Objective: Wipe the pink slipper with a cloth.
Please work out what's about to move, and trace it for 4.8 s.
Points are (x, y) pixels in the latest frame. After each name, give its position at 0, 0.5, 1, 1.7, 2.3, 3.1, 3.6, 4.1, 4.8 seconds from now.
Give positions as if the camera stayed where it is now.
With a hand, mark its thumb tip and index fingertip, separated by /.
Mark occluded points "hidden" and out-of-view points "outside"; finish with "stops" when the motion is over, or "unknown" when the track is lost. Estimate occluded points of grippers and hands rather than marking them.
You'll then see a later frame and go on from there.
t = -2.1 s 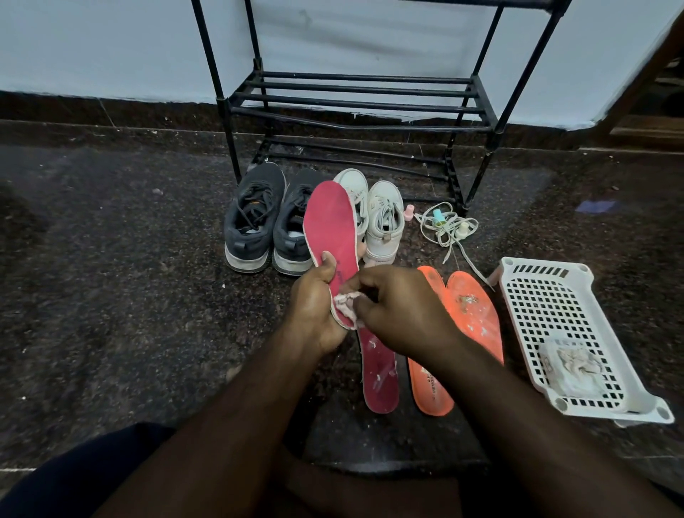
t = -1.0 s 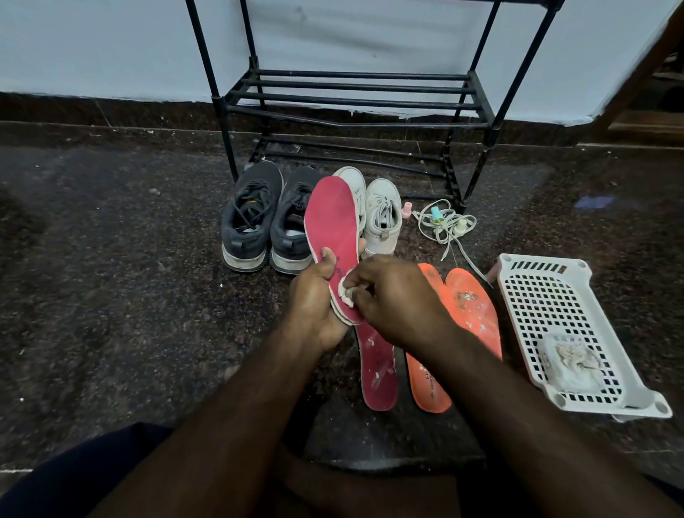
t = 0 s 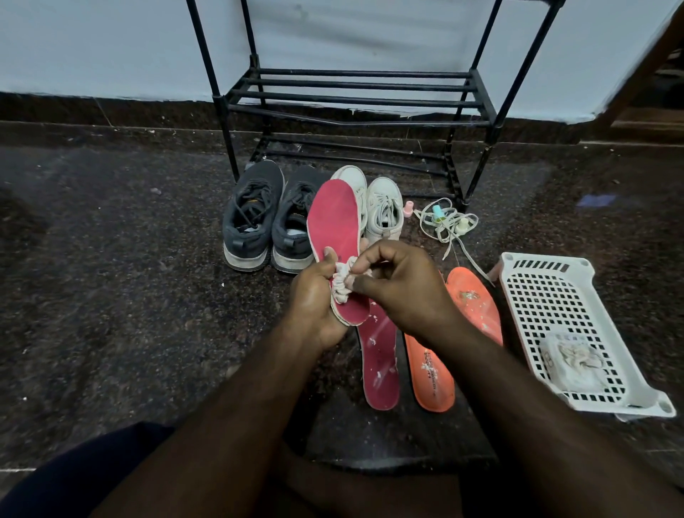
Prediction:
pink insole with white edge: (340, 251) (338, 251) (335, 251) (344, 254) (340, 256) (347, 263) (348, 270) (358, 272) (353, 275)
small crumpled white cloth: (343, 281) (340, 296) (349, 308) (362, 257) (346, 283) (353, 281) (367, 268) (355, 285) (360, 269)
left hand: (333, 248)/(369, 254) (327, 249)/(363, 254) (323, 249)/(357, 246) (341, 249)/(369, 250) (328, 244)/(365, 256) (335, 252)/(369, 262) (337, 255)/(367, 258) (349, 263)/(378, 272) (344, 253)/(378, 264)
right hand: (348, 282)/(354, 273) (346, 311)/(338, 308) (356, 304)/(343, 304) (368, 258)/(358, 243) (359, 280)/(341, 278) (364, 281)/(350, 275) (374, 269)/(363, 256) (369, 287)/(358, 283) (362, 281)/(358, 276)

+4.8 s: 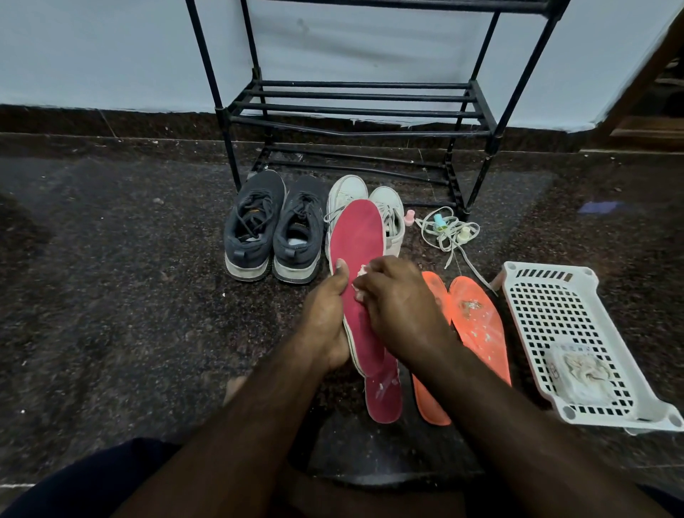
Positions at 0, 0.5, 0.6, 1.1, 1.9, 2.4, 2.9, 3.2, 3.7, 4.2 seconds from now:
pink insole with white edge: (355, 285) (364, 299) (367, 295) (356, 287) (348, 282) stops
small crumpled white cloth: (361, 280) (365, 281) (379, 272) (369, 289) (356, 309) (385, 277) (353, 295) (351, 299) (353, 291) (347, 321)
left hand: (345, 263)/(379, 274) (350, 270)/(381, 279) (352, 266)/(380, 273) (336, 263)/(372, 276) (331, 264)/(362, 275) (329, 262)/(356, 272) (333, 262)/(365, 270) (332, 262)/(367, 272) (334, 265)/(367, 276) (332, 264)/(363, 279)
right hand: (364, 292)/(359, 287) (376, 290)/(364, 287) (394, 282)/(381, 275) (380, 289)/(366, 284) (354, 306)/(345, 304) (383, 283)/(375, 263) (362, 290)/(340, 278) (359, 308)/(349, 282) (354, 299)/(348, 280) (350, 323)/(334, 322)

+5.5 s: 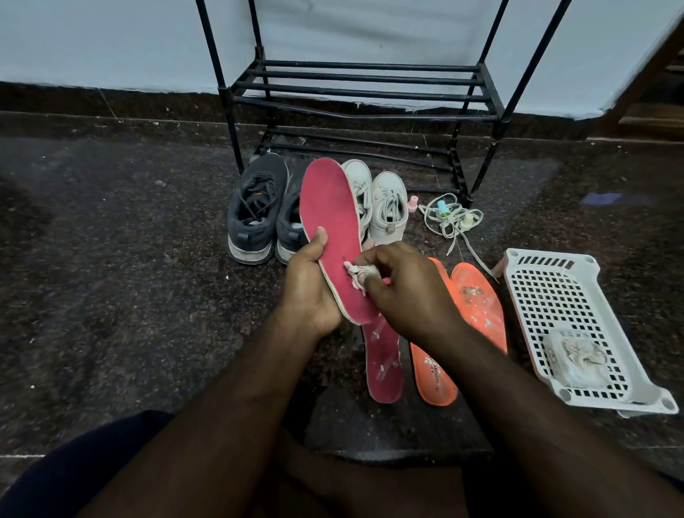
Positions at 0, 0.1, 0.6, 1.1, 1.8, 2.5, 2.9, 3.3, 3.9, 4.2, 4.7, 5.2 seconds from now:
pink insole with white edge: (339, 240) (344, 237) (336, 233) (348, 245) (377, 264) (377, 261) (368, 261) (368, 256) (364, 253) (360, 250) (357, 257) (352, 294)
small crumpled white cloth: (361, 276) (359, 269) (349, 286) (369, 254) (389, 248) (410, 238) (375, 252) (368, 260) (350, 293) (354, 276) (385, 242) (372, 271)
left hand: (325, 231)/(367, 241) (335, 237)/(378, 247) (323, 238)/(367, 241) (341, 245)/(374, 250) (369, 258)/(398, 261) (366, 255)/(396, 256) (363, 255)/(391, 255) (352, 251)/(391, 259) (341, 250)/(382, 265) (338, 251)/(378, 262) (331, 244)/(377, 252) (337, 241)/(371, 252)
right hand: (366, 276)/(353, 261) (368, 272)/(356, 257) (354, 288)/(344, 280) (375, 255)/(366, 239) (402, 249)/(394, 242) (415, 240)/(409, 230) (387, 251)/(372, 242) (377, 267)/(366, 258) (352, 289)/(344, 288) (358, 277)/(354, 278) (385, 245)/(383, 236) (373, 274)/(370, 260)

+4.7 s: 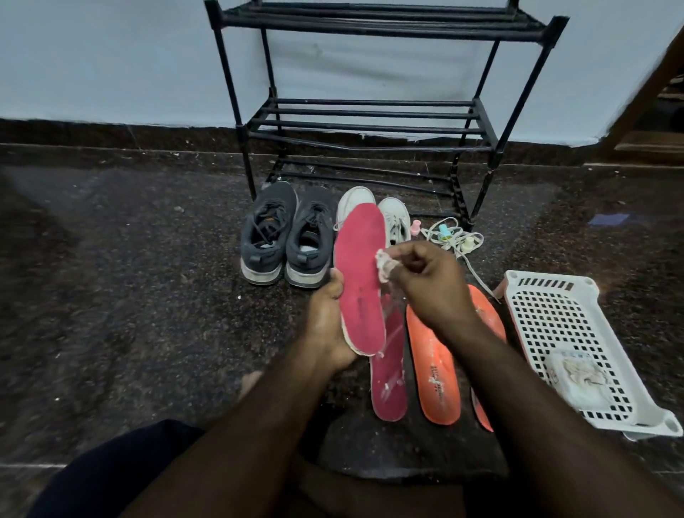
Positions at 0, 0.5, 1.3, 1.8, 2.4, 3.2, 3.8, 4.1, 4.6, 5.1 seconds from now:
pink insole with white edge: (360, 279) (355, 313) (369, 332) (375, 337) (371, 337) (375, 341) (373, 341) (371, 343) (367, 340) (368, 336)
small crumpled white cloth: (386, 265) (374, 291) (373, 279) (376, 278) (413, 253) (391, 271) (390, 273) (367, 291) (366, 287) (358, 297)
left hand: (337, 267)/(379, 274) (342, 264)/(373, 274) (361, 272)/(391, 280) (362, 273)/(395, 284) (356, 272)/(387, 289) (364, 277)/(398, 292) (361, 275)/(397, 292) (364, 274)/(394, 290) (351, 271)/(393, 287) (344, 272)/(388, 286)
right hand: (386, 267)/(384, 259) (375, 294)/(372, 282) (381, 278)/(372, 271) (383, 282)/(378, 280) (423, 252)/(412, 230) (406, 275)/(393, 271) (408, 274)/(394, 265) (380, 297)/(368, 293) (379, 290)/(372, 283) (367, 297)/(361, 290)

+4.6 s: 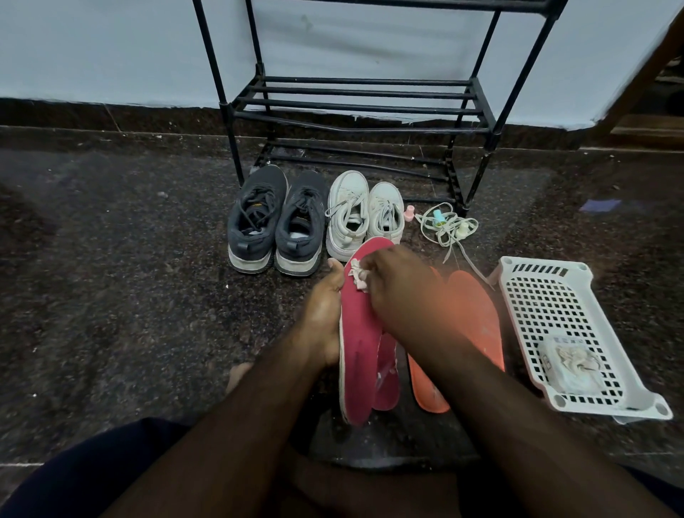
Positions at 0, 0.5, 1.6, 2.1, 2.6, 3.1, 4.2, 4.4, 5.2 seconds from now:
pink insole with white edge: (360, 330) (361, 326) (365, 336) (357, 318) (376, 302) (356, 296) (369, 309) stops
small crumpled white cloth: (358, 274) (350, 285) (370, 262) (387, 259) (402, 247) (361, 290) (392, 250) (364, 264) (380, 264)
left hand: (342, 258)/(387, 274) (335, 259)/(381, 274) (367, 265)/(399, 276) (334, 246)/(377, 264) (372, 270)/(393, 274) (350, 266)/(365, 267) (367, 280)/(374, 272) (372, 285)/(382, 270) (366, 272)/(384, 274)
right hand: (372, 278)/(365, 270) (359, 285)/(354, 278) (385, 264)/(375, 257) (400, 254)/(387, 245) (403, 246)/(396, 230) (367, 290)/(360, 283) (397, 250)/(391, 238) (376, 275)/(365, 265) (385, 264)/(376, 252)

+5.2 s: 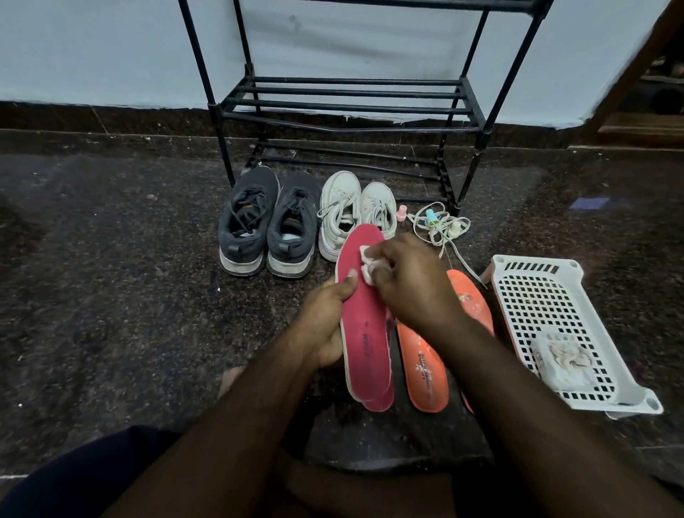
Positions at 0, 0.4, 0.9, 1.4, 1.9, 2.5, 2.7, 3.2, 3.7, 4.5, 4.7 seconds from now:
pink insole with white edge: (363, 313) (347, 306) (337, 297) (332, 291) (341, 296) (338, 290) (338, 287) (338, 285) (331, 277) (330, 256) (320, 254)
small crumpled white cloth: (372, 265) (343, 288) (340, 293) (363, 273) (338, 284) (337, 287) (329, 313) (339, 302) (340, 295) (333, 310) (333, 313)
left hand: (358, 273)/(376, 274) (327, 262)/(365, 278) (313, 257)/(349, 270) (302, 252)/(345, 267) (333, 261)/(365, 273) (317, 260)/(352, 267) (315, 260)/(343, 270) (315, 255)/(361, 271) (310, 246)/(356, 263) (314, 258)/(358, 262) (305, 253)/(348, 254)
right hand: (377, 264)/(367, 253) (354, 296)/(343, 293) (352, 298)/(336, 293) (366, 278)/(358, 258) (349, 296)/(339, 289) (351, 297)/(344, 293) (339, 318)/(328, 317) (348, 304)/(335, 295) (354, 295)/(339, 285) (343, 313)/(331, 304) (346, 310)/(332, 305)

